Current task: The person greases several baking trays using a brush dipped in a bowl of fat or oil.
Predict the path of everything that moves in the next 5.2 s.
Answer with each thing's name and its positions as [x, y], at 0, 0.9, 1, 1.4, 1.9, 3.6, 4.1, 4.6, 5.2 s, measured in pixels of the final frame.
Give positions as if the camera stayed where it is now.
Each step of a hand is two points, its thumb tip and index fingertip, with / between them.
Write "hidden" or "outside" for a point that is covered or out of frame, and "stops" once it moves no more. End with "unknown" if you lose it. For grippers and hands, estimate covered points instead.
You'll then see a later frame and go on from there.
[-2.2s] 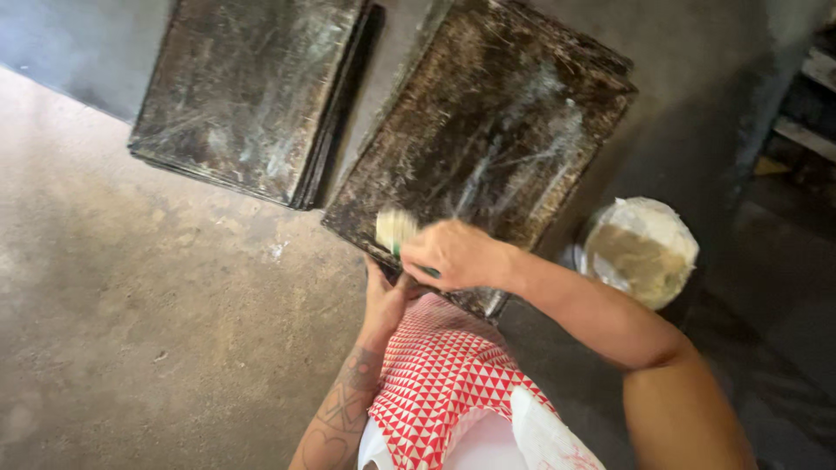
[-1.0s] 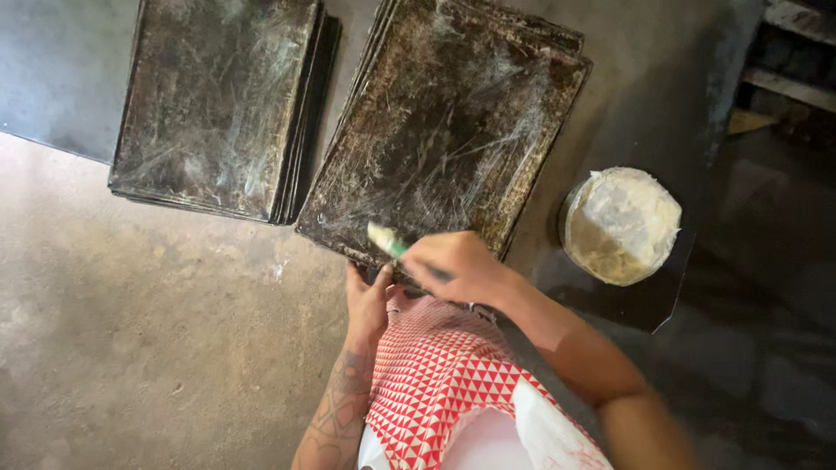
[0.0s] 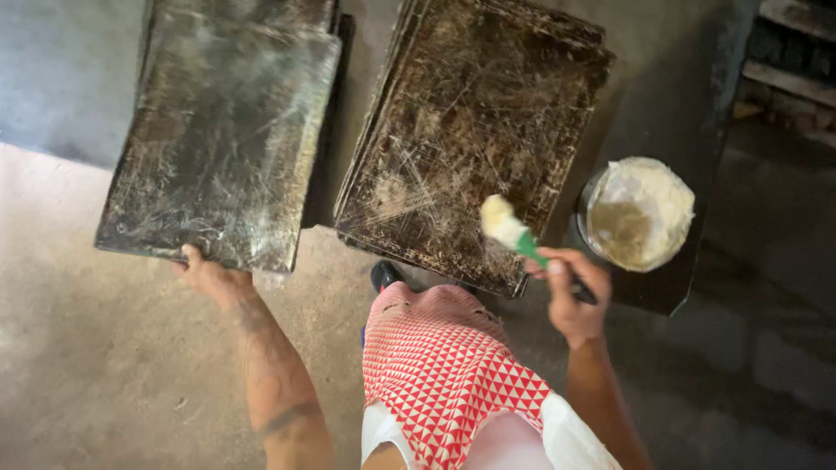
green-handled pastry brush: [529, 245] [632, 209] [631, 201] [601, 123] [553, 171] [442, 28] [411, 207] [577, 175] [627, 206]
dark metal baking tray: [222, 150] [223, 107] [223, 107] [223, 107] [223, 107] [223, 107] [223, 107] [223, 107] hidden
dark metal baking tray: [477, 144] [477, 144] [477, 144] [477, 144] [477, 144] [477, 144] [454, 168] [371, 157] [246, 104]
left hand: [189, 248]/[171, 239] [404, 268]/[361, 251] [413, 270]/[363, 248] [417, 271]/[368, 246] [413, 277]/[367, 251] [418, 268]/[360, 259] [406, 282]/[379, 261] [300, 252]/[269, 250] [207, 215]/[182, 219]
right hand: [555, 261]/[542, 253] [641, 206]/[639, 208] [647, 201]/[647, 201] [608, 141]/[607, 132] [558, 181]/[561, 183] [434, 37]/[441, 42] [427, 225]/[420, 221] [613, 203]/[598, 188] [623, 228]/[625, 220]

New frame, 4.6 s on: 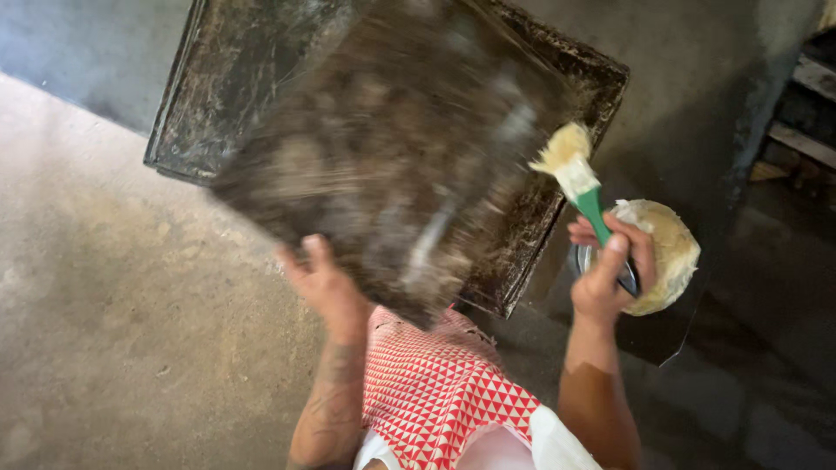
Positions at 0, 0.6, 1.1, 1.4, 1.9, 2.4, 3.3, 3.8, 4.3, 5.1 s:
green-handled pastry brush: [590, 206] [634, 245] [707, 255] [646, 244] [612, 171] [605, 154] [429, 241] [393, 214] [475, 174] [526, 277]
dark metal baking tray: [398, 157] [286, 89] [291, 98] stops
left hand: [315, 236]/[285, 230] [229, 188]/[204, 188] [289, 269]/[279, 262] [415, 285]/[372, 265] [425, 280]/[370, 261] [430, 281]/[373, 264] [432, 282]/[371, 262] [432, 283]/[372, 257] [432, 279]/[374, 256] [385, 247]/[326, 230]
right hand: [620, 238]/[609, 222] [627, 265]/[630, 258] [715, 263]/[706, 262] [666, 244]/[664, 242] [607, 199]/[610, 187] [596, 181]/[592, 183] [445, 248]/[433, 246] [405, 246]/[404, 239] [479, 199]/[487, 202] [535, 288]/[522, 283]

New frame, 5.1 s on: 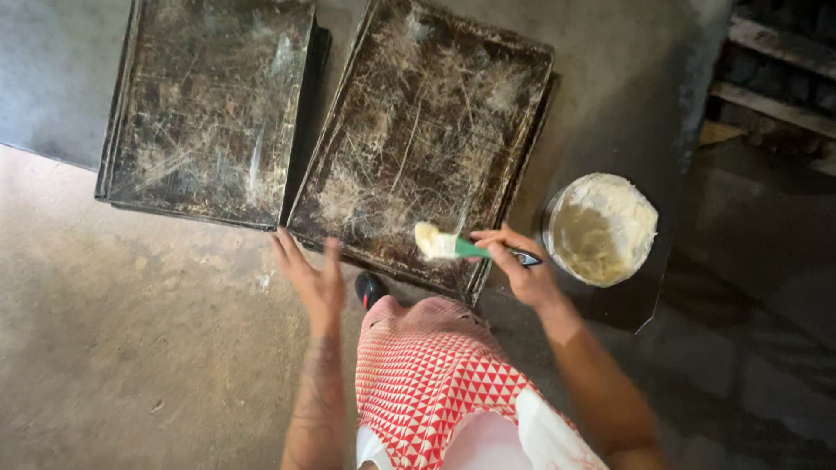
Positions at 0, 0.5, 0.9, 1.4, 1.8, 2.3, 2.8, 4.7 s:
green-handled pastry brush: [470, 248] [469, 236] [473, 242] [449, 266] [500, 274] [601, 229] [555, 157] [415, 103]
dark metal baking tray: [422, 146] [429, 146] [312, 137] [239, 113] [209, 110] stops
left hand: [338, 241]/[276, 232] [292, 218]/[289, 208] [249, 246]/[223, 250] [194, 220]/[162, 226] [203, 231]/[193, 231] [280, 298]/[254, 292] [384, 267]/[352, 249] [394, 277]/[340, 261]
right hand: [479, 257]/[468, 255] [496, 242]/[479, 239] [506, 252]/[486, 248] [474, 277]/[459, 270] [517, 292]/[511, 281] [614, 226]/[608, 227] [570, 173]/[569, 162] [408, 149]/[411, 145]

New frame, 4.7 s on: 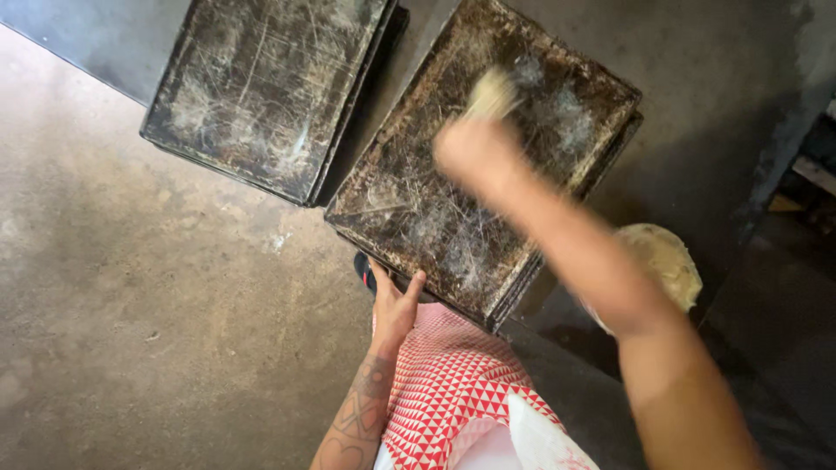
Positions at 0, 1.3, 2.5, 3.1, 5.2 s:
green-handled pastry brush: [489, 107] [451, 177] [504, 274] [675, 291] [448, 206]
dark metal baking tray: [481, 159] [481, 159] [306, 73] [285, 73] [285, 73]
left hand: [423, 273]/[373, 245] [411, 270]/[374, 238] [243, 171]/[219, 168] [364, 254]/[349, 238] [415, 275]/[370, 239]
right hand: [469, 151]/[474, 148] [444, 210]/[452, 199] [525, 291]/[518, 281] [688, 291]/[677, 287] [442, 251]/[444, 246]

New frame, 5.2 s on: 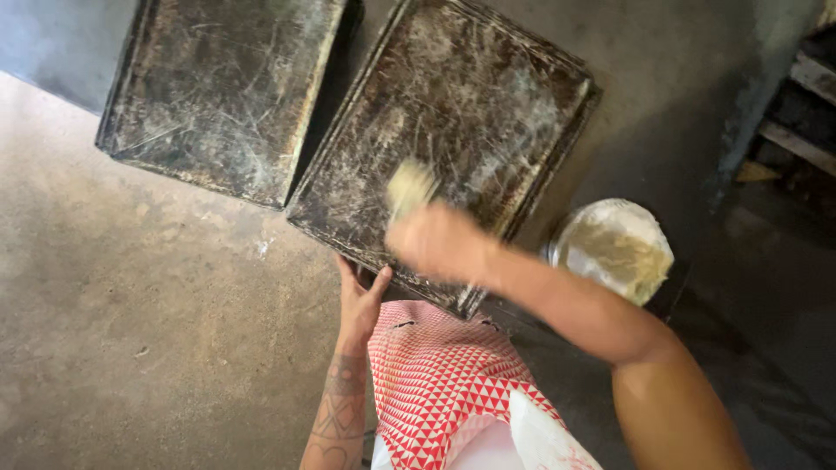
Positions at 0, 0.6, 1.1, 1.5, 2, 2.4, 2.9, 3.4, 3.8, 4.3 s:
green-handled pastry brush: [413, 198] [366, 208] [373, 148] [441, 188] [551, 200] [558, 239] [518, 283] [626, 244] [596, 194] [477, 268]
dark metal baking tray: [440, 150] [440, 150] [440, 150] [445, 166] [421, 152] [259, 118] [263, 62] [247, 74] stops
dark metal baking tray: hidden hidden hidden hidden [503, 151] [503, 151] [503, 151] [503, 151] [475, 152] [461, 145]
left hand: [389, 271]/[341, 238] [396, 276]/[344, 245] [400, 273]/[349, 244] [382, 278]/[367, 259] [335, 222]/[315, 203] [202, 217]/[178, 211] [222, 178]/[198, 188] [403, 266]/[360, 239] [395, 265]/[365, 239] [392, 260]/[365, 235]
right hand: [411, 244]/[413, 239] [376, 212]/[380, 209] [362, 183]/[374, 178] [453, 207]/[444, 202] [602, 228]/[576, 213] [589, 259]/[573, 246] [545, 300]/[535, 296] [633, 239]/[627, 241] [611, 214]/[610, 199] [491, 283]/[503, 281]

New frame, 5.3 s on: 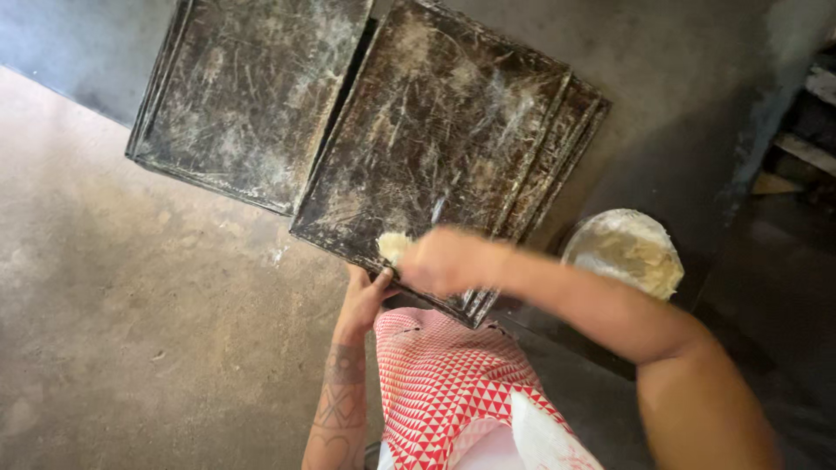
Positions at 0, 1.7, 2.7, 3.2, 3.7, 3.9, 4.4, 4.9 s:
green-handled pastry brush: [398, 253] [426, 206] [531, 248] [486, 284] [626, 255] [639, 244] [597, 173] [589, 157]
dark metal baking tray: [431, 154] [428, 151] [255, 122] [303, 78] [297, 92] stops
left hand: [389, 272]/[368, 245] [393, 269]/[364, 244] [201, 209]/[180, 210] [249, 186]/[227, 197] [417, 263]/[387, 240] [408, 269]/[380, 244] [409, 267]/[381, 247] [408, 269]/[387, 252]
right hand: [421, 250]/[426, 248] [413, 244]/[417, 240] [553, 262]/[544, 257] [510, 294]/[495, 288] [652, 248]/[641, 247] [650, 244]/[639, 242] [599, 192]/[599, 181] [585, 165]/[587, 172]

